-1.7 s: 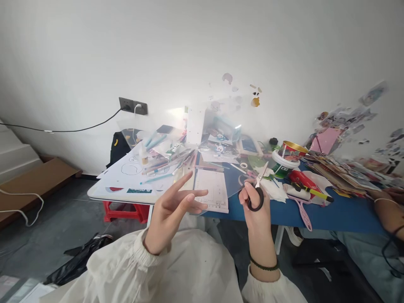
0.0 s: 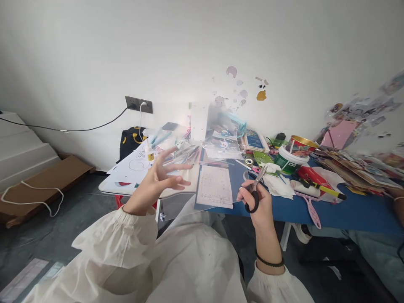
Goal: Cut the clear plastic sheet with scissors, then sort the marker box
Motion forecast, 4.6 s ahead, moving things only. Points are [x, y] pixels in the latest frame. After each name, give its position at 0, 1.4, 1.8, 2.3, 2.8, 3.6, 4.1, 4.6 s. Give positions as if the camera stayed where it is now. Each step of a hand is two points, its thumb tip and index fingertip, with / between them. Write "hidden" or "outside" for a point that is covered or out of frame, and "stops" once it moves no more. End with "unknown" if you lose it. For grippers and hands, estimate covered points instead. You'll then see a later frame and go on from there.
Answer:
clear plastic sheet: [186, 147] [172, 136] [174, 136] [174, 136] [178, 138] stops
black-handled scissors: [254, 190] [219, 218] [218, 215] stops
left hand: [186, 175]/[177, 150] [175, 168]/[153, 149] [175, 170]/[156, 150] [175, 170]/[156, 149] [176, 168]/[157, 147] stops
right hand: [240, 188]/[242, 187] [208, 223]/[208, 220] [205, 217]/[206, 216] [206, 216]/[209, 219] [209, 214]/[215, 222] stops

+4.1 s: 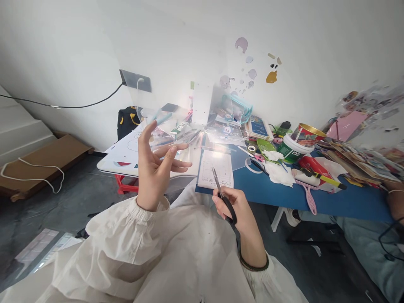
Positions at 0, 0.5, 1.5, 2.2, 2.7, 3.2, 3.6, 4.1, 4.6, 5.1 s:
clear plastic sheet: [179, 114] [179, 112] [180, 106] [190, 115] [193, 117] [198, 116] [198, 115] [193, 115] [194, 127] [200, 130]
black-handled scissors: [222, 197] [222, 197] [221, 196] [221, 192] [223, 192] [223, 191] [223, 192] [235, 191] [233, 188] [232, 183]
left hand: [179, 145]/[157, 122] [180, 145]/[157, 123] [190, 159]/[148, 117] [192, 160]/[156, 122] [194, 163]/[157, 122] [197, 166]/[161, 124] [197, 162]/[158, 122] [194, 158]/[158, 123] [193, 157]/[161, 124] [203, 163]/[169, 126]
right hand: [211, 196]/[215, 203] [211, 197]/[216, 205] [209, 196]/[216, 204] [208, 193]/[210, 197] [210, 193]/[211, 197] [208, 191]/[210, 192] [208, 194]/[211, 192] [227, 197]/[220, 193] [227, 193]/[218, 195] [223, 186]/[218, 186]

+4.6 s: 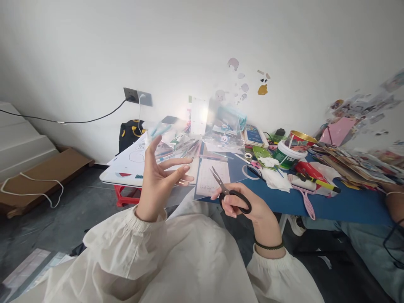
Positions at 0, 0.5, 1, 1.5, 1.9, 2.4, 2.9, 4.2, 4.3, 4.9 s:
clear plastic sheet: [191, 139] [196, 141] [193, 138] [193, 138] [194, 138] [195, 145] [194, 144] [178, 136] [176, 134] [149, 126]
black-handled scissors: [228, 194] [227, 189] [223, 190] [222, 191] [222, 188] [221, 183] [220, 182] [240, 179] [242, 177] hidden
left hand: [190, 165]/[162, 137] [199, 170]/[169, 138] [197, 171]/[165, 138] [195, 172]/[165, 139] [198, 173]/[167, 141] [199, 173]/[170, 143] [198, 173]/[170, 144] [190, 161]/[168, 142] [190, 162]/[167, 143] [171, 159]/[137, 139]
right hand: [222, 198]/[215, 200] [218, 191]/[214, 192] [210, 193]/[211, 193] [207, 194]/[212, 197] [208, 189]/[214, 194] [209, 182]/[211, 188] [207, 183]/[213, 189] [233, 180]/[237, 177] [236, 177]/[240, 176] [216, 180]/[223, 173]

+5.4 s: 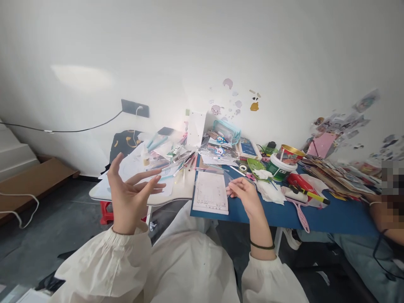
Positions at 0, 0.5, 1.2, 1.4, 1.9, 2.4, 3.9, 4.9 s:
clear plastic sheet: [129, 139] [190, 155] [187, 165] [186, 167] [198, 164] [210, 160] [213, 156] [219, 158]
left hand: [163, 178]/[125, 156] [191, 189]/[171, 163] [191, 186]/[170, 163] [190, 187]/[169, 162] [191, 186]/[171, 160] [195, 189]/[175, 160] [198, 187]/[183, 163] [200, 187]/[194, 173]
right hand: [230, 183]/[232, 185] [233, 178]/[231, 177] [207, 201]/[213, 203] [209, 201]/[212, 193] [213, 197]/[211, 191] [213, 182]/[206, 189] [215, 181]/[206, 188] [221, 182]/[212, 187]

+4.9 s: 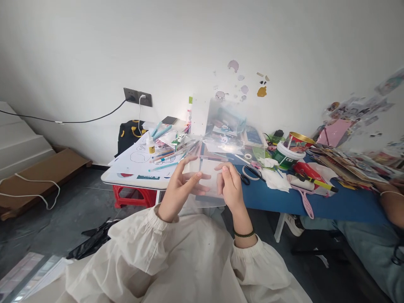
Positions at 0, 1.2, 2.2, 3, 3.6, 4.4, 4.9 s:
clear plastic sheet: [222, 143] [233, 146] [237, 143] [274, 162] [232, 149] [202, 141] [203, 141]
left hand: [203, 171]/[197, 158] [207, 176]/[201, 164] [208, 178]/[202, 165] [208, 176]/[210, 164] [197, 172]/[195, 159] [180, 166]/[174, 154] [181, 166]/[176, 153]
right hand: [225, 166]/[216, 172] [222, 162]/[231, 179] [220, 166]/[230, 181] [231, 166]/[230, 185] [212, 186]/[210, 182] [238, 172]/[240, 175] [238, 178]/[241, 180]

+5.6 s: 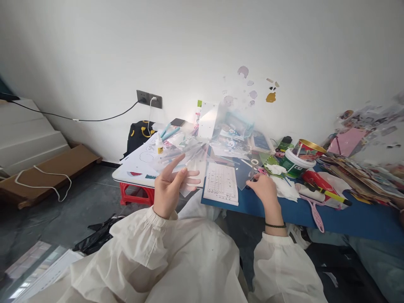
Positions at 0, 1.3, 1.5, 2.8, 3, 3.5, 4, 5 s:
clear plastic sheet: [211, 143] [226, 149] [226, 151] [226, 171] [229, 174] [227, 175] [225, 169] [218, 156]
black-handled scissors: [252, 179] [226, 201] [225, 197] [217, 202] [213, 203] [216, 205] [217, 202] [234, 206]
left hand: [187, 168]/[182, 154] [184, 161]/[182, 151] [185, 164]/[184, 149] [182, 164]/[184, 148] [179, 162]/[182, 146] [182, 163]/[186, 146] [183, 162]/[187, 146] [179, 158]/[181, 143]
right hand: [248, 181]/[252, 182] [214, 209]/[213, 196] [215, 203]/[210, 190] [204, 207]/[203, 191] [201, 207]/[200, 190] [205, 209]/[201, 197] [207, 208]/[203, 196] [236, 206]/[220, 205]

